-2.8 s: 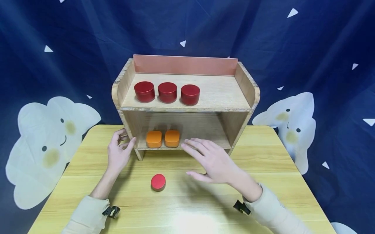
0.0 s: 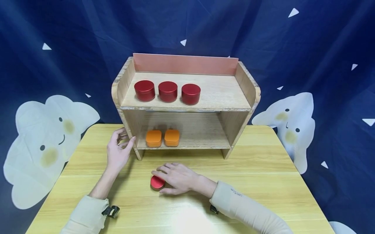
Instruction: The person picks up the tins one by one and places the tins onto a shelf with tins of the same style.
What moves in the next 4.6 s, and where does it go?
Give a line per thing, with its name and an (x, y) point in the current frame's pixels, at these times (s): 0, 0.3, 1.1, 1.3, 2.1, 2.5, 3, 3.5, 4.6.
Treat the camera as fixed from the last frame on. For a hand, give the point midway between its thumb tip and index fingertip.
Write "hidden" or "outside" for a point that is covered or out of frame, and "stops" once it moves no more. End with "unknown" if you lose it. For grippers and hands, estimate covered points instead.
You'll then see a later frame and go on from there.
round red tin: (158, 183) (158, 183) (157, 183) (157, 183) (160, 186) (165, 188) (170, 183) (175, 175) (188, 155)
right hand: (154, 183) (154, 184) (154, 184) (153, 185) (157, 187) (162, 189) (168, 185) (173, 177) (185, 156)

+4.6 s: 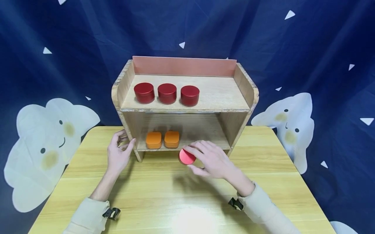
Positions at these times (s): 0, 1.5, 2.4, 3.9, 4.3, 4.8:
round red tin: (187, 156) (209, 121) (214, 104) (213, 97) stops
right hand: (184, 157) (208, 119) (213, 102) (211, 94) stops

